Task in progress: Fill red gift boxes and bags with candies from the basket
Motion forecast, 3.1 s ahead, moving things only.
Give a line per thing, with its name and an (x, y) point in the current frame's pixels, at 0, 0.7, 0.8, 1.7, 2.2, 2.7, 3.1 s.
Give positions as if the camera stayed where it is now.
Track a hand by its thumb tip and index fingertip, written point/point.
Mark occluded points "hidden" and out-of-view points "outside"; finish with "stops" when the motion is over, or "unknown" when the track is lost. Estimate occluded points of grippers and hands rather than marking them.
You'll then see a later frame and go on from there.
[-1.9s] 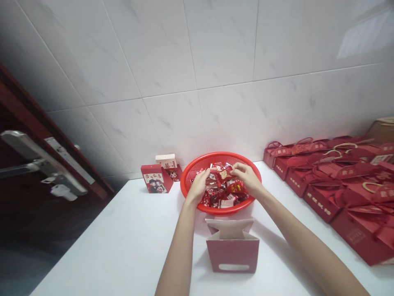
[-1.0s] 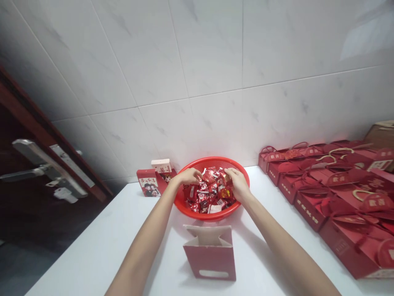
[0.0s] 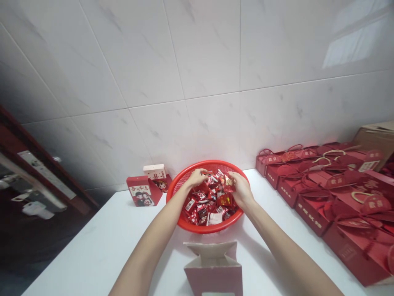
left hand: (206, 179)/(208, 175) (216, 192)/(212, 191) (214, 196)/(210, 194) (209, 201)/(212, 195) (210, 180)/(209, 174) (211, 177)/(208, 171) (211, 172)/(207, 166)

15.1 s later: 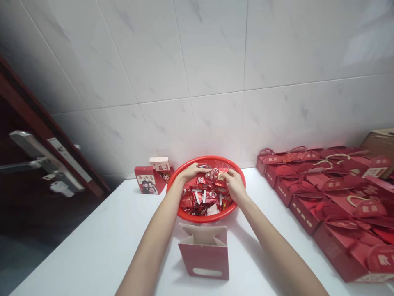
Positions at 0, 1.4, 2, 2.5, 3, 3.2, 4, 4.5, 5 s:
red gift box with window: (204, 253) (204, 253) (204, 253) (204, 253) (204, 253) (204, 253) (206, 255) (211, 247) (212, 247)
handful of red wrapped candies: (219, 177) (218, 177) (221, 176) (220, 175) (219, 173) (219, 172) (217, 188) (214, 209) (215, 210)
left hand: (213, 172)/(212, 172) (217, 162)/(214, 175) (210, 193)/(211, 187) (214, 175)/(210, 168) (213, 176)/(212, 167) (215, 175)/(214, 164) (196, 231)/(201, 235) (207, 244)/(209, 211) (208, 243)/(210, 213)
right hand: (220, 174)/(221, 173) (216, 173)/(220, 170) (222, 170)/(226, 170) (221, 170)/(225, 168) (222, 169)/(225, 167) (223, 168)/(226, 166) (227, 195)/(224, 177) (217, 213)/(203, 203) (220, 216)/(208, 213)

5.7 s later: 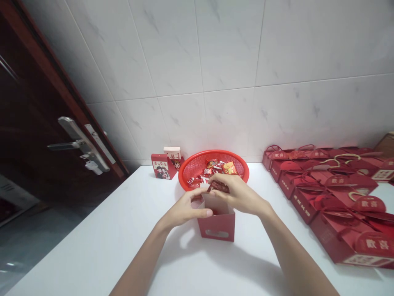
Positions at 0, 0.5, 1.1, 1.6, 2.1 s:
red gift box with window: (217, 219) (218, 215) (245, 240) (266, 237) (262, 235)
left hand: (214, 212)/(218, 190) (213, 199)/(216, 194) (237, 211)/(231, 186) (263, 226)/(260, 219) (258, 226)/(258, 215)
right hand: (214, 191)/(210, 191) (226, 181)/(219, 175) (265, 219)/(254, 210) (294, 229)/(283, 223) (293, 234)/(283, 233)

